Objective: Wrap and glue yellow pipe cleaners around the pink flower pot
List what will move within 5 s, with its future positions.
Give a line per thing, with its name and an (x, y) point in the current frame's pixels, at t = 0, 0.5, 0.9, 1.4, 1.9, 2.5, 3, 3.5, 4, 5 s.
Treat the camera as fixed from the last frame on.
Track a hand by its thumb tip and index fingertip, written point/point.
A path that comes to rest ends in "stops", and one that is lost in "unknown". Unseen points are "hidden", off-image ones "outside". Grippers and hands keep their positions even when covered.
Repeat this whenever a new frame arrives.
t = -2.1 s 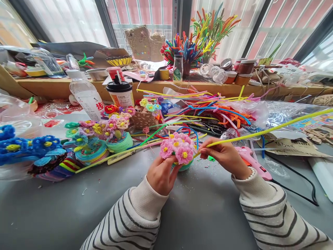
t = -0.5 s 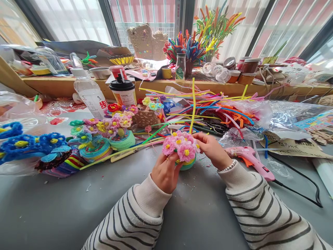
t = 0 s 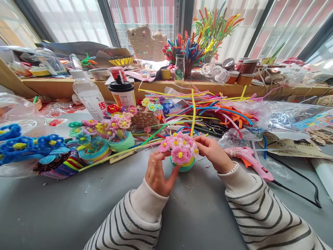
yellow pipe cleaner: (194, 115) (195, 114) (192, 114) (190, 114) (186, 114) (197, 116) (201, 115) (211, 117) (207, 121) (204, 118)
left hand: (179, 167)/(171, 153) (176, 168)/(166, 150) (176, 165)/(174, 158) (178, 163)/(177, 151) (178, 163)/(176, 150) (173, 161)/(174, 154) (175, 157)/(179, 149) (172, 158)/(172, 150) (182, 173)/(186, 167) (171, 175)/(178, 160)
right hand: (192, 142)/(190, 144) (191, 144)/(191, 146) (191, 144)/(189, 145) (190, 143)/(188, 145) (189, 144)/(187, 145) (190, 147)/(190, 145) (193, 151)/(196, 149) (194, 150)/(198, 150) (194, 150)/(197, 151) (192, 151)/(193, 150)

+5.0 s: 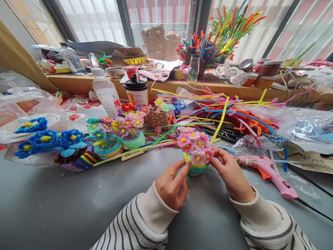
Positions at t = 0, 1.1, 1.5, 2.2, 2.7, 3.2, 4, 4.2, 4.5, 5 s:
yellow pipe cleaner: (221, 122) (234, 128) (228, 130) (224, 129) (228, 137) (274, 171) (241, 213) (295, 225) (302, 216) (293, 209)
left hand: (183, 179)/(191, 164) (196, 183)/(209, 172) (195, 183)/(208, 172) (189, 184)/(205, 178) (192, 186)/(206, 179) (185, 179)/(198, 173) (185, 179)/(199, 171) stops
right hand: (207, 156)/(207, 155) (207, 157)/(209, 155) (213, 150)/(210, 151) (208, 156)/(208, 155) (212, 154)/(209, 152) (227, 171)/(223, 170) (229, 205)/(222, 194) (246, 197)/(240, 184) (273, 174)/(277, 168) (261, 170)/(267, 168)

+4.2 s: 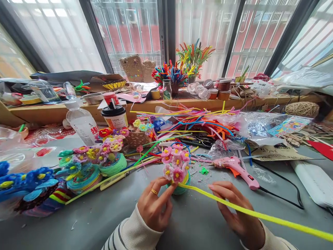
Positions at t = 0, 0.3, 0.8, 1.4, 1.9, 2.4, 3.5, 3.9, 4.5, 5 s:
yellow pipe cleaner: (250, 212) (252, 203) (248, 199) (236, 187) (211, 212) (200, 199) stops
pink hot glue gun: (234, 165) (234, 165) (233, 164) (234, 162) (216, 165) (207, 167) stops
translucent glue stick: hidden hidden hidden (256, 146) (238, 148) (232, 145) (232, 146) (232, 145) (233, 144) (235, 144)
left hand: (166, 195)/(177, 183) (166, 195)/(178, 183) (167, 194)/(177, 183) (218, 195)/(224, 181) (206, 212)/(210, 201) (209, 211)/(211, 205) (209, 211)/(212, 205) stops
right hand: (219, 198)/(209, 188) (239, 172)/(243, 166) (234, 170)/(238, 167) (233, 171)/(243, 161) (216, 176)/(224, 166) (212, 179)/(218, 167) (213, 182)/(216, 169) (213, 183)/(216, 169) (214, 182)/(216, 170) (216, 182)/(219, 169)

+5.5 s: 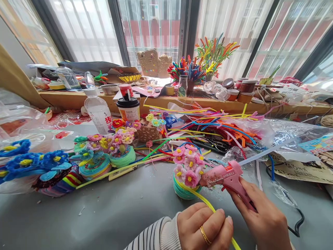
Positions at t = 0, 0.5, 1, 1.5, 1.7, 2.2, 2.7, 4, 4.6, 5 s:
yellow pipe cleaner: (214, 210) (215, 210) (215, 211) (215, 210) (215, 211) (215, 210) (259, 224) stops
pink hot glue gun: (228, 176) (225, 171) (227, 169) (229, 168) (230, 167) (231, 165) (229, 164) (226, 166) stops
translucent glue stick: (260, 155) (248, 146) (248, 145) (261, 137) (265, 136) (269, 135) (267, 134) (253, 147) (249, 144) (249, 145)
left hand: (227, 228)/(232, 225) (227, 229)/(231, 224) (227, 232)/(233, 224) (228, 232)/(233, 225) (228, 232)/(233, 224) (228, 234)/(235, 224) (212, 223)/(221, 218) (201, 176)/(177, 136) (196, 164)/(175, 137) (202, 171)/(181, 137)
right hand: (233, 195)/(237, 180) (228, 187)/(231, 173) (232, 184)/(233, 170) (237, 184)/(236, 170) (239, 184)/(238, 169) (240, 182)/(240, 167) (237, 178)/(238, 165) (225, 178)/(234, 167) (226, 175)/(231, 166) (226, 177)/(232, 167)

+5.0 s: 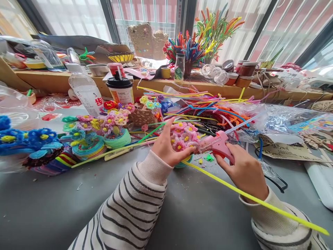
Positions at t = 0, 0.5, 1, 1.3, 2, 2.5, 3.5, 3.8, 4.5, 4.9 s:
pink hot glue gun: (216, 144) (212, 142) (211, 141) (210, 141) (208, 142) (209, 142) (209, 142) (209, 142) (209, 142) (216, 141)
translucent glue stick: (241, 125) (238, 122) (237, 120) (237, 118) (236, 118) (237, 119) (235, 120) (235, 119) (238, 117) (257, 113)
left hand: (194, 149)/(175, 118) (163, 115)/(162, 116) (157, 130)/(154, 118) (137, 128)/(144, 123) (107, 167)/(109, 172) (108, 167)/(100, 155) (142, 150)/(131, 142) (140, 151)/(138, 136) (160, 147)/(158, 134) (199, 144)/(203, 134)
right hand: (217, 155)/(223, 146) (213, 153)/(219, 146) (210, 151)/(217, 144) (209, 152)/(217, 144) (207, 151)/(215, 143) (207, 152)/(216, 144) (208, 152)/(216, 142) (207, 153)/(216, 142) (208, 152)/(216, 142) (212, 151)/(222, 142)

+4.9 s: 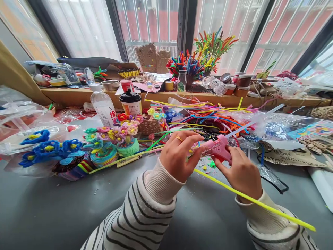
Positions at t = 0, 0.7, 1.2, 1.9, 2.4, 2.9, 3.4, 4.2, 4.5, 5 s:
yellow pipe cleaner: (252, 200) (252, 200) (252, 200) (252, 200) (252, 200) (252, 200) (252, 200) (243, 194) (219, 201) (195, 186)
pink hot glue gun: (218, 148) (254, 144) (242, 143) (225, 142) (226, 141) (228, 140) (229, 140) (239, 138) (242, 146) (220, 157)
translucent glue stick: (253, 122) (312, 145) (288, 214) (241, 191) (236, 188) (209, 212) (222, 210) (305, 153) (304, 144) (258, 147)
left hand: (203, 150)/(206, 141) (206, 153)/(209, 149) (264, 178)/(271, 191) (245, 174)/(250, 187) (233, 169)/(243, 176) (223, 169)/(234, 173) (228, 164)/(238, 168) (231, 196)/(234, 172) (213, 194)/(224, 185) (203, 203)/(216, 189)
right hand: (215, 157)/(224, 149) (244, 150)/(258, 148) unknown

